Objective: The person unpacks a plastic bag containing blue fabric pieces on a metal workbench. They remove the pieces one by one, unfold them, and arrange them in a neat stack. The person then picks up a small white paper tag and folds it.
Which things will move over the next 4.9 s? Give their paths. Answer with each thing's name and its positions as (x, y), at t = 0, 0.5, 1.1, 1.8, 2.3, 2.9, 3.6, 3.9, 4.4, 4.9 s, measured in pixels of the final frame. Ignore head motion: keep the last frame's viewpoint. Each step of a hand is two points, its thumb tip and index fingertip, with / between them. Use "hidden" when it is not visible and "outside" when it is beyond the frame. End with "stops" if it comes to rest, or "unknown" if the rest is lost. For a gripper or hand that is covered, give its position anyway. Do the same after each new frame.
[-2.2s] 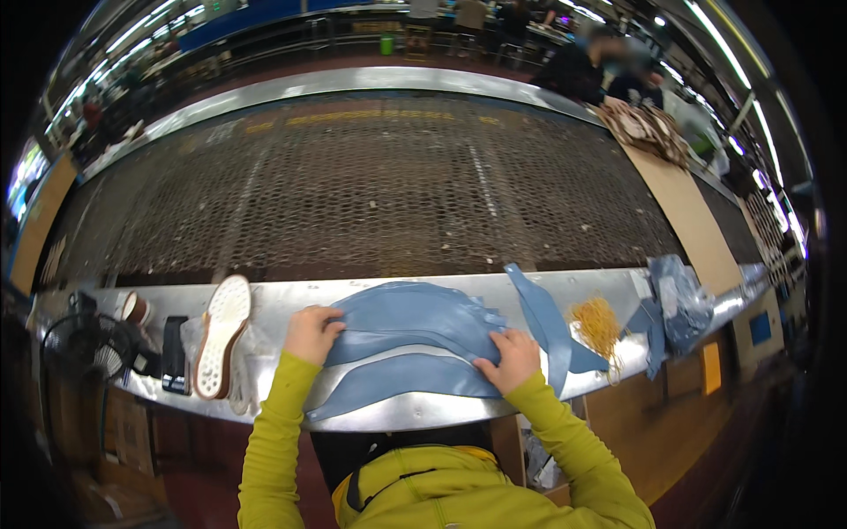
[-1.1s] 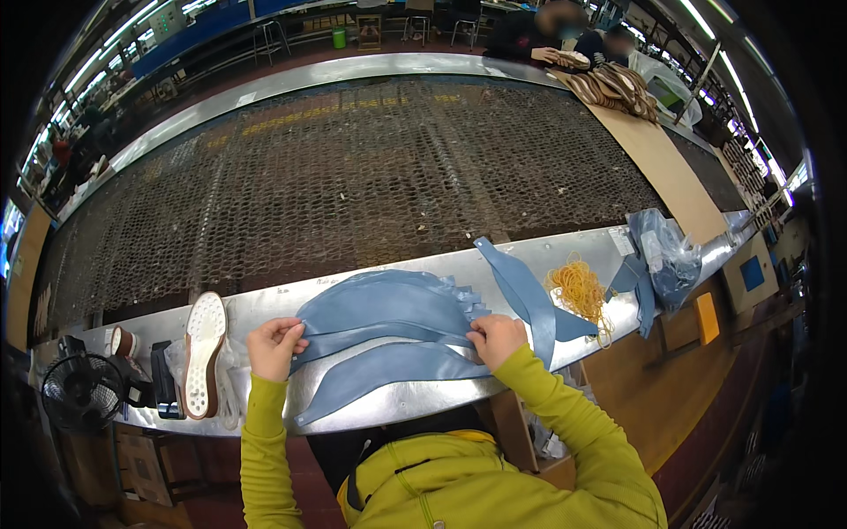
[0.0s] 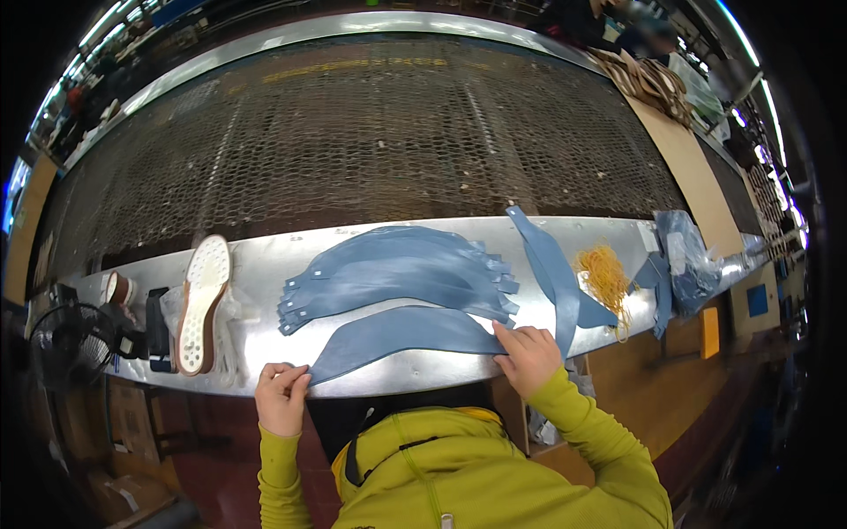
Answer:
curved blue fabric piece: (401, 280) (401, 280) (396, 262) (417, 263) (406, 326) (412, 321) (391, 325) stops
curved blue fabric piece: hidden hidden hidden hidden hidden hidden hidden (377, 256) (409, 270) (392, 274)
left hand: (309, 379)/(304, 368) (332, 381)/(320, 360) (324, 289)/(312, 285) (328, 279)/(324, 273) (310, 369)/(308, 356) (320, 381)/(310, 354) (317, 325)/(301, 302) (328, 301)/(315, 285) (346, 325)/(345, 314) (321, 322)/(293, 293)
right hand: (501, 361)/(497, 323) (513, 352)/(506, 319) (493, 309)/(504, 293) (500, 305)/(512, 297) (500, 337)/(504, 331) (502, 359)/(497, 309) (512, 345)/(509, 303) (505, 342)/(506, 300) (489, 275)/(494, 247) (484, 282)/(492, 261)

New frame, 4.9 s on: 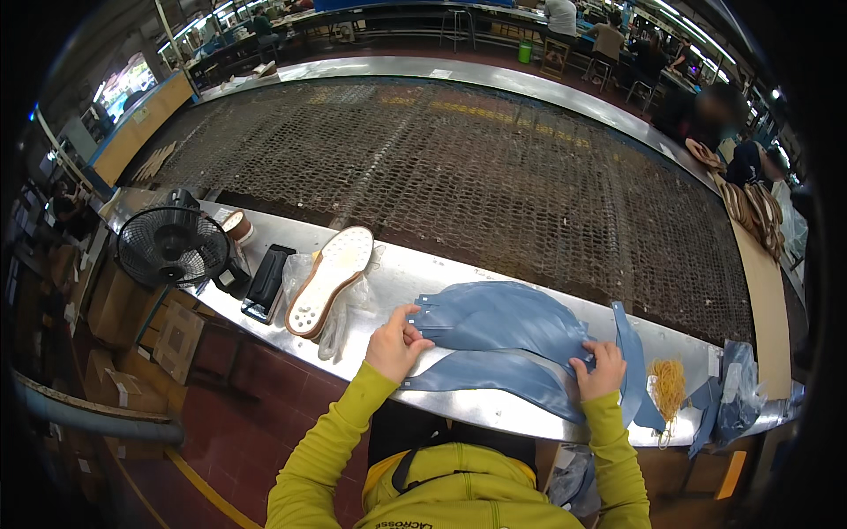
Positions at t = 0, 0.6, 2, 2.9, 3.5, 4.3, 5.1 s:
curved blue fabric piece: (506, 328) (497, 322) (500, 313) (504, 300) (503, 303) (499, 314) (493, 367)
left hand: (429, 345)/(416, 310) (405, 320)/(403, 313) (417, 320)/(416, 313) (423, 314)/(419, 312) (406, 318)/(402, 317) (427, 343)/(416, 327) (405, 376)/(411, 365)
right hand: (573, 363)/(586, 347) (557, 369)/(568, 362) (563, 361)/(570, 359) (584, 314)/(584, 311) (580, 342)/(573, 331) (587, 350)/(582, 341) (568, 407)/(567, 398)

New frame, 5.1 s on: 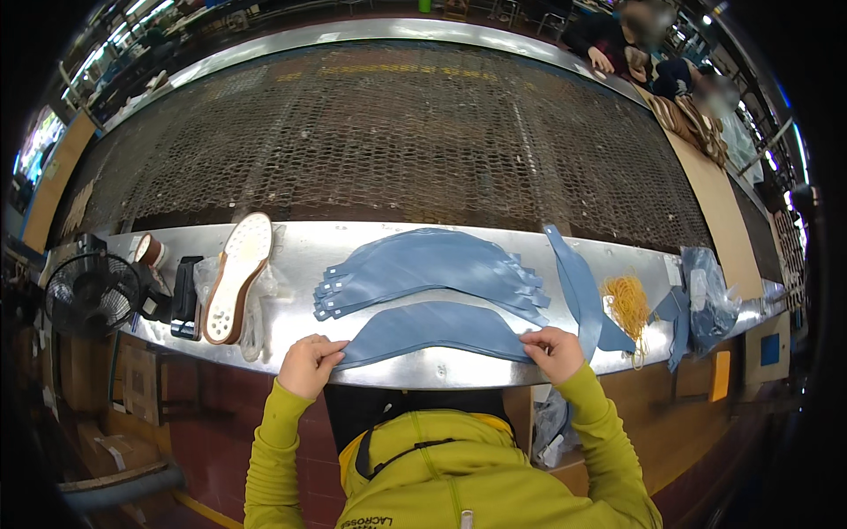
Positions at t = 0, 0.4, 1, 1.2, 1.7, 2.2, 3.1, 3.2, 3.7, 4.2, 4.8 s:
curved blue fabric piece: hidden hidden hidden hidden (423, 270) (423, 270) (436, 273) (429, 274) (435, 279) (429, 284) (413, 287)
left hand: (342, 357)/(345, 343) (352, 380)/(346, 332) (349, 379)/(343, 330) (347, 377)/(343, 332) (348, 339)/(334, 307) (352, 320)/(336, 303) (339, 322)/(331, 316) (338, 317)/(335, 311) (357, 331)/(363, 324) (332, 333)/(336, 327) (315, 330)/(315, 324)
right hand: (526, 349)/(522, 340) (520, 376)/(525, 327) (530, 368)/(532, 347) (531, 367)/(531, 348) (537, 365)/(532, 338) (533, 342)/(538, 320) (503, 305)/(511, 281) (505, 302)/(510, 280) (515, 295)/(510, 255) (507, 297)/(505, 257) (482, 305)/(491, 300)

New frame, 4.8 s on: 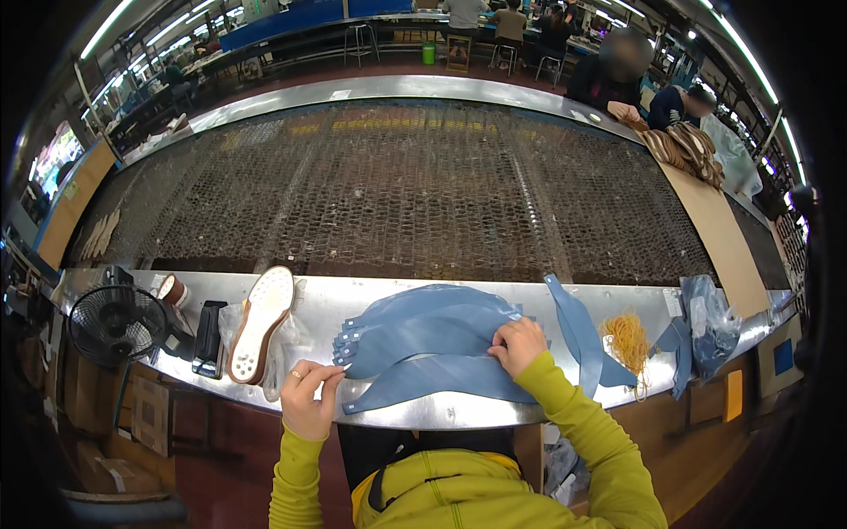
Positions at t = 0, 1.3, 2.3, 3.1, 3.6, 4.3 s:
curved blue fabric piece: (426, 337) (448, 376) stops
left hand: (337, 375)/(338, 369) (366, 418)/(363, 379) (362, 418)/(358, 377) (372, 378)/(364, 365) (380, 358)/(371, 353) (377, 335)/(374, 331)
right hand: (490, 353)/(498, 347) (531, 419)/(527, 373) (534, 411)/(531, 384) (534, 393)/(539, 363) (529, 354)/(533, 333) (527, 372)/(536, 365)

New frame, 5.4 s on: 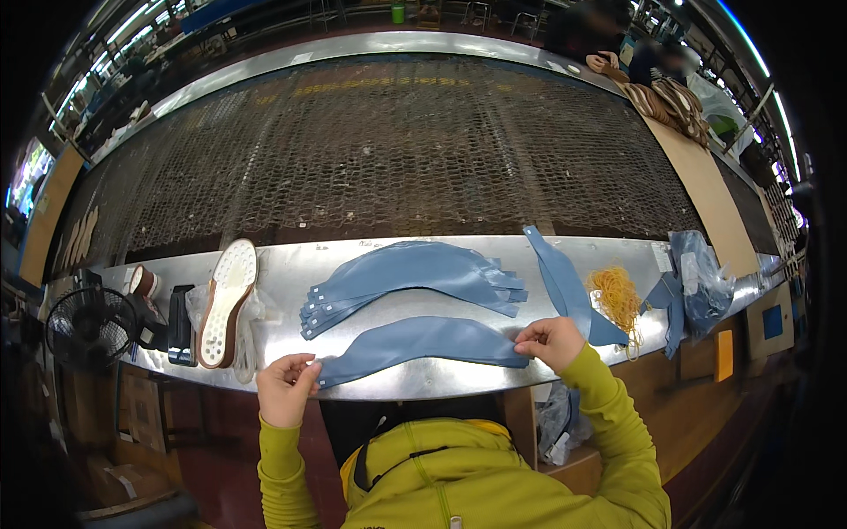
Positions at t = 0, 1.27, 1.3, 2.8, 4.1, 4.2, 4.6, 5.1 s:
curved blue fabric piece: (416, 268) (416, 268) (416, 268) (415, 312) (413, 336) (414, 335) (415, 336) (424, 335)
left hand: (316, 366)/(313, 360) (347, 383)/(341, 352) (346, 379)/(339, 350) (313, 336)/(310, 332) (341, 390)/(322, 347) (342, 388)/(328, 352) (340, 388)/(330, 366) (345, 385)/(342, 351)
right hand: (516, 349)/(518, 344) (525, 372)/(510, 330) (525, 372)/(510, 330) (516, 327)/(519, 324) (516, 372)/(512, 316) stops

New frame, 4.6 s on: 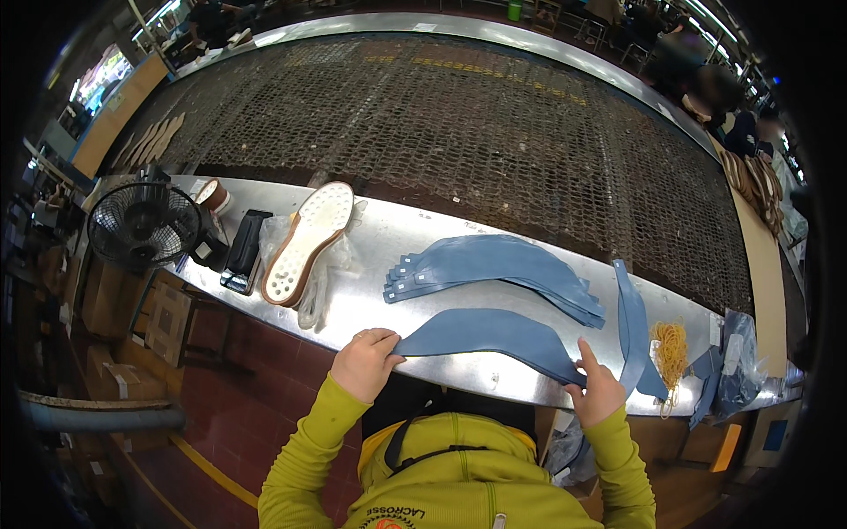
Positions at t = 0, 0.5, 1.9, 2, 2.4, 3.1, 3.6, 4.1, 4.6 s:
curved blue fabric piece: (500, 259) (500, 259) (496, 263) (492, 266) (496, 265) (506, 267) (508, 302) (508, 331) (518, 337)
left hand: (400, 361)/(398, 335) (407, 358)/(416, 324) (416, 306)/(401, 279) (413, 306)/(397, 279) (416, 302)/(400, 287) (413, 297)/(404, 291) (393, 311)/(393, 298) (403, 358)/(413, 307) (402, 361)/(416, 315)
right hand: (570, 392)/(584, 339) (568, 394)/(582, 342) (572, 311)/(579, 290) (572, 312)/(579, 293) (566, 312)/(573, 292) (563, 301)/(572, 286) (582, 332)/(584, 321) (558, 397)/(571, 338) (565, 403)/(583, 344)

